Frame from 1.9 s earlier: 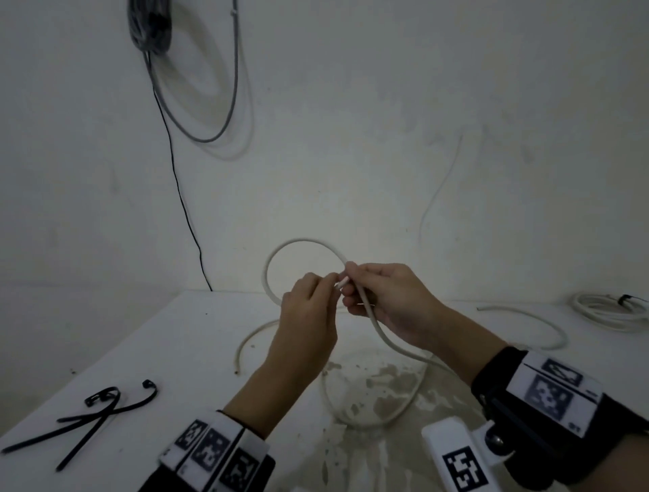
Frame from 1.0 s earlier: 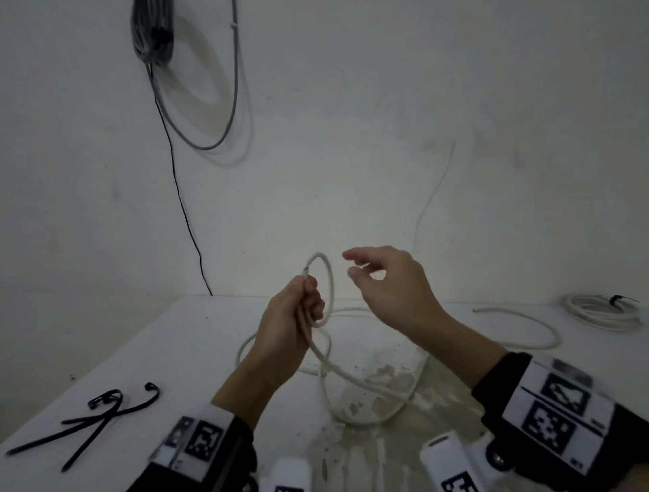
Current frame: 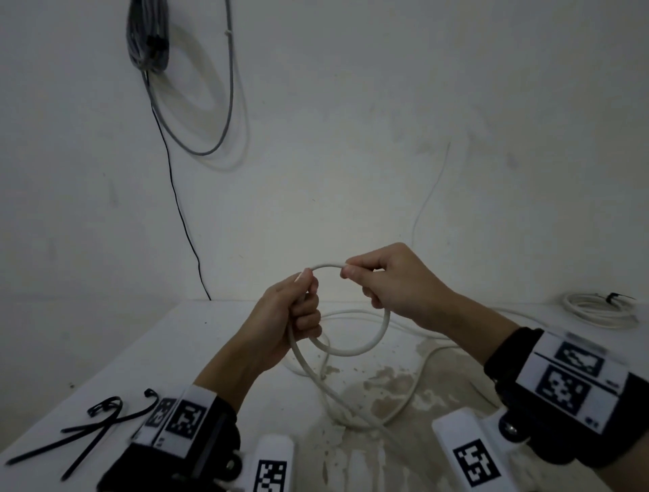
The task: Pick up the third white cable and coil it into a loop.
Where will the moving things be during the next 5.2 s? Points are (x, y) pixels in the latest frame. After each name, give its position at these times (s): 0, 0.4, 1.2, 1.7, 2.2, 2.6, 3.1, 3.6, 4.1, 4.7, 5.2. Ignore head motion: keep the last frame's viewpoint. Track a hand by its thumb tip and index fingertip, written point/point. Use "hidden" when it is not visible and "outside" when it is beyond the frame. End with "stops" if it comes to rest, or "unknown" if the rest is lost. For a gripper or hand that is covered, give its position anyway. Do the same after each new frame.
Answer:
white cable: (335, 350) (341, 354) (291, 306) (334, 306) (338, 280) (327, 289) (334, 312) (341, 313) (343, 306) (350, 309) (341, 277)
left hand: (311, 268)/(313, 293) (330, 289)/(328, 316) (260, 236)/(258, 256) (303, 245)/(297, 276) (315, 250)/(328, 277) (309, 238)/(318, 273) (306, 266)/(281, 291) (307, 247)/(309, 283) (312, 265)/(309, 284) (330, 254)/(316, 284) (296, 233)/(299, 269)
right hand: (344, 267)/(337, 277) (342, 279)/(340, 292) (329, 344)/(332, 372) (370, 275)/(404, 291) (327, 265)/(312, 255) (307, 261)/(304, 261) (329, 231)/(318, 276) (339, 234)/(351, 255) (356, 243)/(341, 253) (347, 242)/(374, 270) (380, 233)/(386, 271)

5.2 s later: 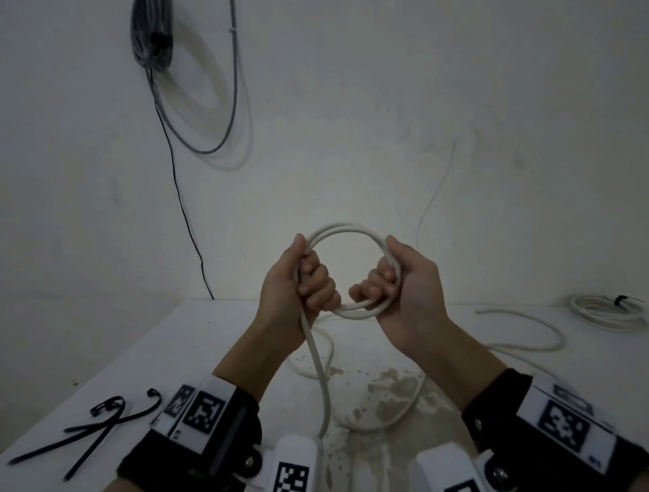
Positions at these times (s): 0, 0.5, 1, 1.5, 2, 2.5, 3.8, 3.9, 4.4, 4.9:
white cable: (347, 279) (363, 278) (325, 256) (275, 237) (299, 273) (350, 335) (374, 310) (373, 308) (356, 354) (353, 352)
left hand: (301, 233)/(304, 271) (320, 231)/(331, 273) (275, 215)/(285, 250) (219, 181)/(221, 220) (258, 214)/(252, 250) (329, 267)/(316, 306) (343, 267)/(357, 290) (334, 263)/(360, 285) (337, 262)/(338, 323) (348, 256)/(352, 309)
right hand: (386, 234)/(393, 273) (406, 231)/(403, 264) (351, 277)/(322, 289) (373, 341)/(404, 366) (409, 262)/(408, 261) (399, 262)/(387, 247) (387, 255)/(381, 265) (387, 254)/(380, 262) (349, 303)/(333, 279) (356, 292)/(350, 288)

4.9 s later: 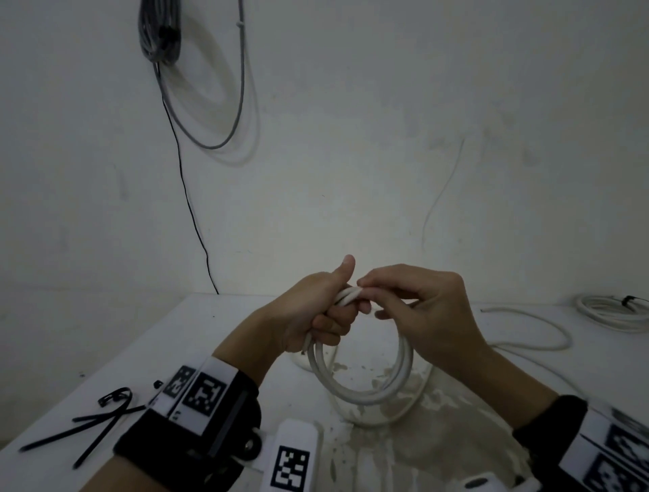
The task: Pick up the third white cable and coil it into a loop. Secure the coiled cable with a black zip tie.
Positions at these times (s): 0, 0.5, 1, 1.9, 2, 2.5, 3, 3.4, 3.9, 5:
white cable: (360, 347) (370, 362) (361, 339) (95, 482) (78, 490) (142, 428) (307, 385) (361, 367) (351, 370) (348, 343)
black zip tie: (126, 411) (126, 411) (126, 411) (126, 411) (133, 403) (182, 378) (334, 326) (369, 355) (348, 347) (348, 328)
left hand: (355, 251)/(359, 305) (361, 262)/(361, 317) (323, 299)/(350, 314) (120, 392)/(77, 438) (105, 399)/(60, 447) (154, 356)/(127, 390) (305, 316)/(288, 348) (357, 308)/(345, 336) (359, 318)/(345, 346) (336, 293)/(346, 305)
right hand: (364, 287)/(357, 283) (353, 264)/(380, 323) (390, 268)/(388, 306) (178, 384)/(157, 390) (167, 390)/(152, 390) (219, 349)/(226, 356) (349, 316)/(349, 311) (372, 320)/(368, 316) (359, 320)/(360, 323) (353, 335)/(341, 308)

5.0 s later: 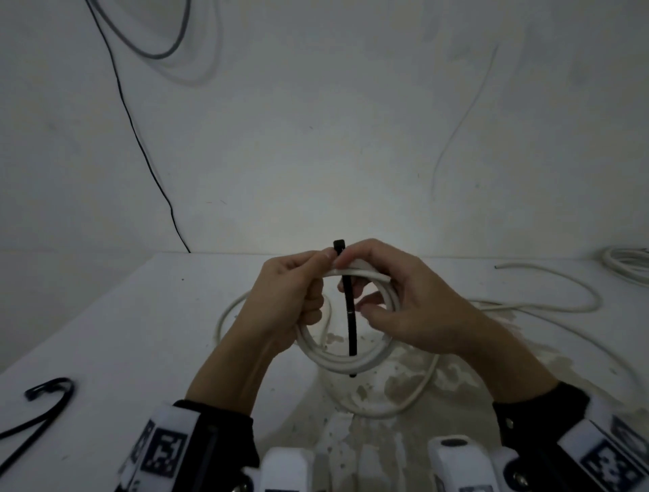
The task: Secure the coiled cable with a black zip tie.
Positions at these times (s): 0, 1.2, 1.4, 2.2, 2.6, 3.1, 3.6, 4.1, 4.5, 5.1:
white cable: (348, 320) (341, 313) (342, 313) (339, 308) (340, 307) (343, 307) (353, 312) (376, 322) (380, 328) (377, 309)
black zip tie: (351, 307) (361, 277) (362, 277) (362, 270) (369, 273) (370, 279) (378, 293) (396, 270) (408, 280) (403, 264)
left hand: (330, 252)/(344, 268) (332, 252)/(347, 261) (332, 253)/(347, 259) (340, 247)/(355, 244) (344, 248)/(359, 246) (347, 256)/(361, 241) (367, 270)/(389, 256) (377, 268)/(394, 262) (376, 280)/(402, 281) (387, 287)/(404, 284)
right hand: (354, 308)/(338, 273) (363, 264)/(372, 285) (364, 263)/(373, 286) (365, 257)/(383, 285) (368, 255)/(387, 284) (363, 254)/(388, 282) (360, 243)/(352, 266) (407, 226)/(405, 235) (412, 231)/(415, 241) (375, 245)/(375, 255)

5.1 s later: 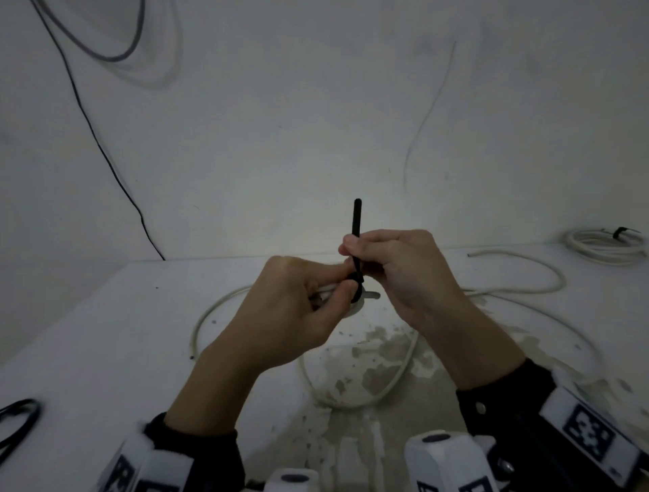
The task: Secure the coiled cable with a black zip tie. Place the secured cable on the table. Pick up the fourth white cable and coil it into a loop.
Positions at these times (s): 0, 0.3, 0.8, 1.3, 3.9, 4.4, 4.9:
white cable: (345, 302) (357, 317) (363, 322) (362, 322) hidden (619, 230) (619, 230)
black zip tie: (357, 256) (372, 254) (372, 250) (372, 251) hidden (591, 206) (591, 206)
white cable: (390, 389) (390, 389) (390, 389) (390, 389) (390, 389) (390, 389) (399, 292)
left hand: (353, 280)/(371, 277) (375, 280)/(386, 279) (377, 296)/(373, 269) (374, 287)/(389, 274) unknown
right hand: (342, 240)/(342, 250) (360, 231)/(358, 241) (360, 224)/(356, 236) (360, 231)/(354, 246) unknown

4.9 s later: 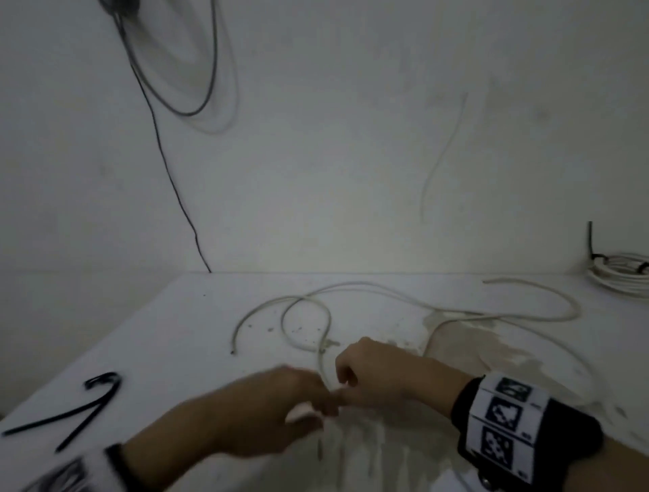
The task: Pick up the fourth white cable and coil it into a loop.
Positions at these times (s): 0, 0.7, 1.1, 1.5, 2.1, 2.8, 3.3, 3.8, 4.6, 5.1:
white cable: (401, 287) (415, 168) (360, 170) (343, 208) (368, 249) (371, 286) (347, 293) (352, 298) (352, 298) (301, 268)

